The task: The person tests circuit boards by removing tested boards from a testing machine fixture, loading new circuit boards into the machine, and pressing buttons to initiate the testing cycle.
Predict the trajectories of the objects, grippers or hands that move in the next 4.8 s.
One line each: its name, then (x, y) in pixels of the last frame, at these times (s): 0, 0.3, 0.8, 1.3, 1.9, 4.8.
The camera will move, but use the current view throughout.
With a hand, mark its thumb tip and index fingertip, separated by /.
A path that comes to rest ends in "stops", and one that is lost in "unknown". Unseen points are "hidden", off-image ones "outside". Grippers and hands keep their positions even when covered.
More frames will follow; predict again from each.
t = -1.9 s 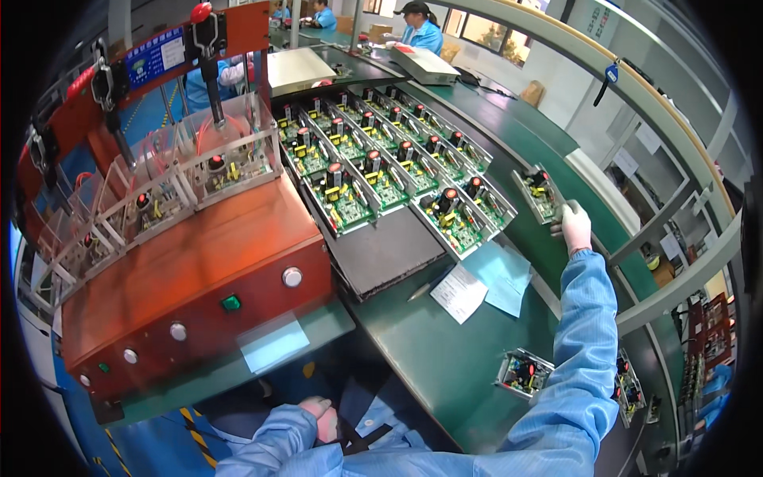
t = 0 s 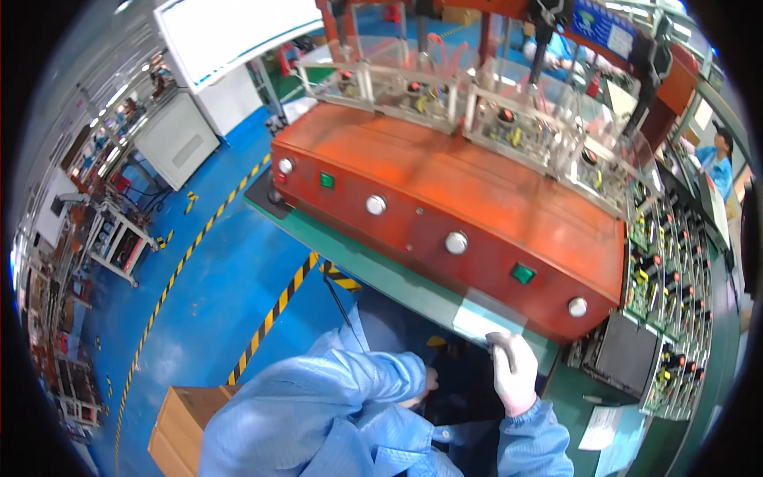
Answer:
left hand: (416, 392)/(417, 389) (406, 397)/(408, 396) (427, 383)/(425, 380) (432, 385)/(426, 381) (422, 396)/(431, 391) (432, 385)/(428, 380)
right hand: (504, 353)/(496, 343) (489, 346)/(480, 335) (487, 348)/(477, 337) unknown

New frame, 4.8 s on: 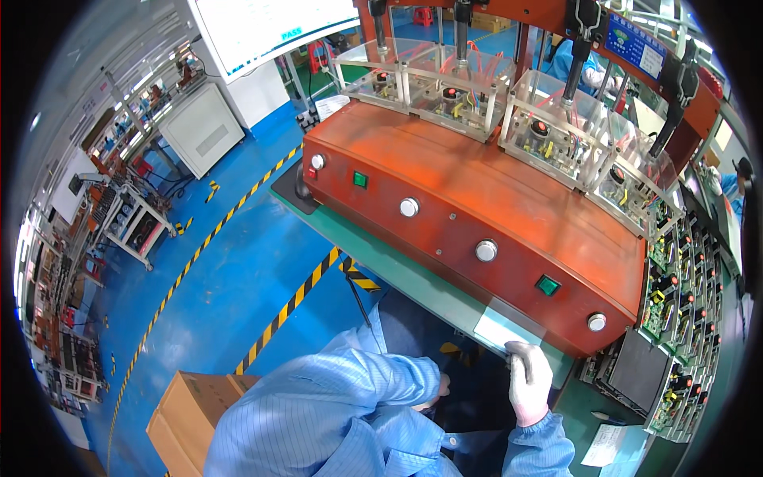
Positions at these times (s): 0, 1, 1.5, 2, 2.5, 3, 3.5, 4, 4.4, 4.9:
green circuit board in metal bracket: (457, 106) (457, 106) (457, 106) (457, 106) (455, 122) (450, 168) (636, 410) hidden hidden hidden
clear acrylic fixture cover with toggle clamp: (459, 78) (459, 78) (484, 84) (475, 75) (464, 63) stops
left hand: (445, 393)/(442, 388) (404, 314)/(410, 301) (376, 190)/(384, 147) (400, 168)/(412, 150) (443, 153)/(451, 150) (450, 285)/(471, 267) (488, 412)/(499, 411) (558, 411)/(558, 419) (555, 415)/(556, 420) (551, 411)/(552, 415)

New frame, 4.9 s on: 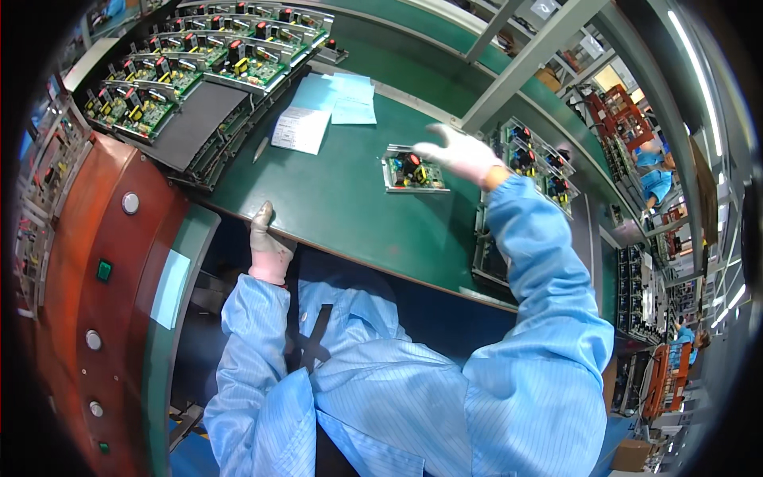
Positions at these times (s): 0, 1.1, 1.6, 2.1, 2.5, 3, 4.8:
green circuit board in metal bracket: (247, 67) (247, 67) (247, 67) (255, 63) (82, 279) hidden hidden
green circuit board in metal bracket: (415, 171) (572, 198) hidden hidden hidden hidden hidden
left hand: (264, 206)/(273, 201) (249, 214)/(261, 203) (267, 213)/(276, 205) (245, 290)/(249, 270) (165, 393)/(131, 359) (95, 394)/(64, 375) unknown
right hand: (422, 147)/(439, 135) (575, 189)/(580, 187) (514, 91)/(506, 87) (304, 47)/(310, 38) (119, 171)/(123, 174) (52, 329)/(44, 328) unknown

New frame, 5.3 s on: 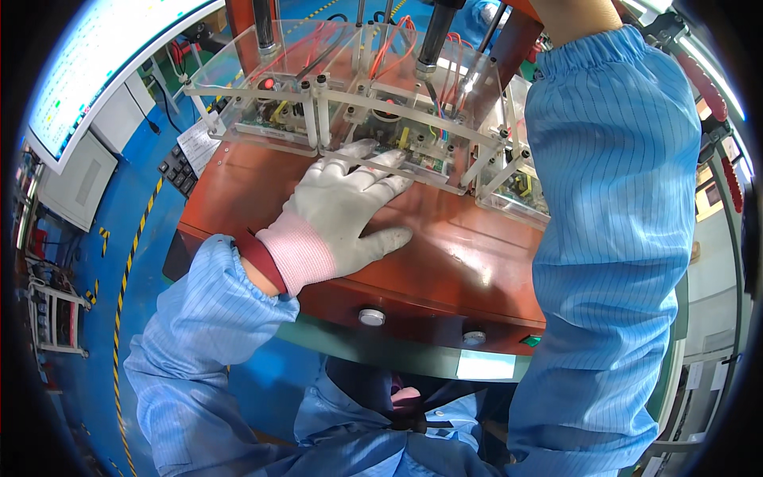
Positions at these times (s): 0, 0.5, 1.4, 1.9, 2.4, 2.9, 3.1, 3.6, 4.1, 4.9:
green circuit board in metal bracket: (403, 136) (402, 136) (399, 135) (409, 138) (423, 148) stops
green circuit board in metal bracket: (636, 435) (636, 435) (636, 435) (636, 435) (636, 435) (636, 435) (636, 435) (627, 436) (648, 402) (635, 375)

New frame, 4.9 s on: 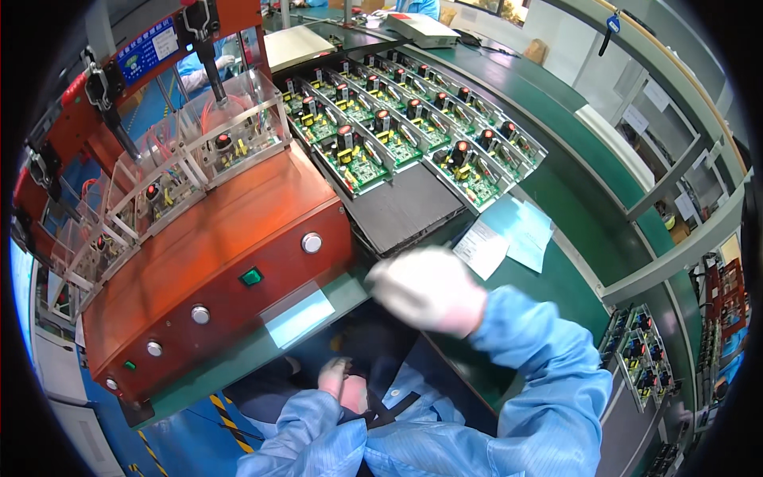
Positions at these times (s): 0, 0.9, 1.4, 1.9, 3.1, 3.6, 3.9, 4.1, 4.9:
green circuit board in metal bracket: (470, 174) (460, 165) (456, 165) (468, 172) stops
left hand: (340, 363)/(346, 362) (352, 366)/(354, 368) (355, 362)/(357, 364) (357, 366)/(360, 368) (345, 367)/(350, 369) (351, 366)/(353, 368) (354, 367)/(354, 370) (356, 366)/(356, 369) (357, 364)/(355, 363)
right hand: (387, 284)/(378, 271) (460, 176)/(460, 134) (443, 160)/(461, 131) (341, 348)/(325, 341) (326, 321)/(317, 316) unknown

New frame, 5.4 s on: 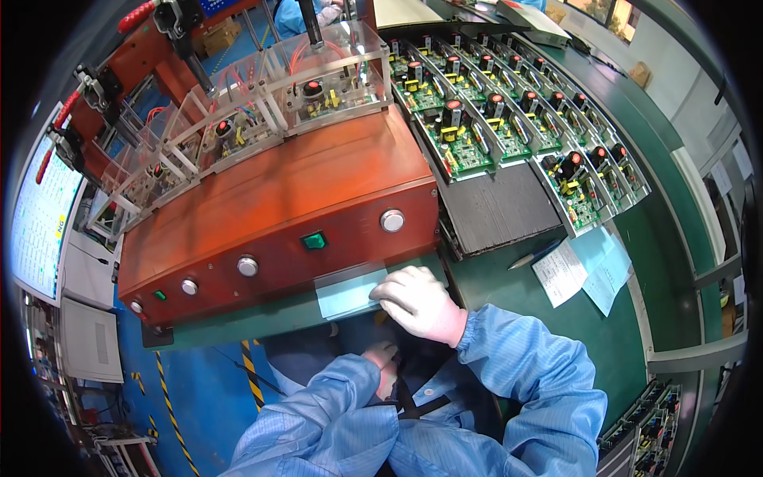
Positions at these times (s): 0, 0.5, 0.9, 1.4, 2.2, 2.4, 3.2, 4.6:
left hand: (396, 346)/(394, 343) (394, 347)/(393, 346) (392, 348)/(391, 348) (390, 351)/(390, 353) (395, 343)/(395, 342) (399, 340)/(399, 339) (402, 342)/(401, 342) (380, 369)/(383, 355)

